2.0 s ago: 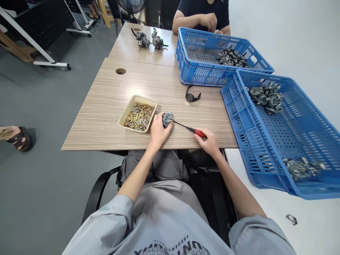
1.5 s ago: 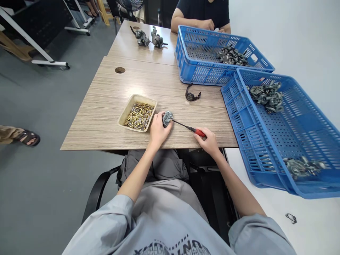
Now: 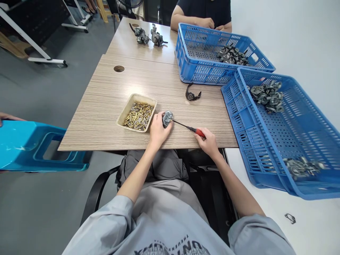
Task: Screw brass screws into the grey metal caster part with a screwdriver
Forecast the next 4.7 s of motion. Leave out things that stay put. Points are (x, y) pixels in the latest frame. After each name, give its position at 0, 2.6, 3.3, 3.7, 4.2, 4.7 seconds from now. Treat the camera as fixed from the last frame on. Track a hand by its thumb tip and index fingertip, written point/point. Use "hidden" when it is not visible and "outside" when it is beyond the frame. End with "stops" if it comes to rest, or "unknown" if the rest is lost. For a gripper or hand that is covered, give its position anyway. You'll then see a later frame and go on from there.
grey metal caster part: (167, 118) (172, 122) (170, 123) (170, 124) (180, 124) (190, 125)
red-handled screwdriver: (191, 129) hidden (199, 125) (214, 118) stops
left hand: (170, 122)/(167, 113) (167, 115)/(171, 117) (174, 131)/(168, 114) (173, 126)/(172, 117) (181, 125)/(179, 124) (193, 123)/(189, 116)

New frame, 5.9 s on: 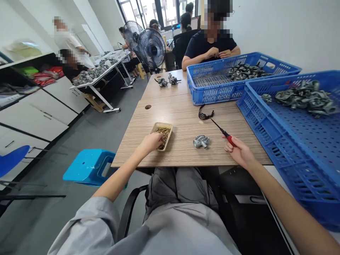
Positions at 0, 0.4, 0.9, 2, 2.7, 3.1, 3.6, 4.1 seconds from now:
small brass screw: hidden hidden hidden hidden hidden (177, 133) (201, 132) (204, 136)
left hand: (160, 142)/(162, 142) (159, 141)/(161, 142) (161, 141)/(161, 141) (164, 141)/(163, 141) (162, 140)/(162, 140) (178, 135)/(177, 135) (203, 133)/(201, 134) (203, 138)/(204, 138)

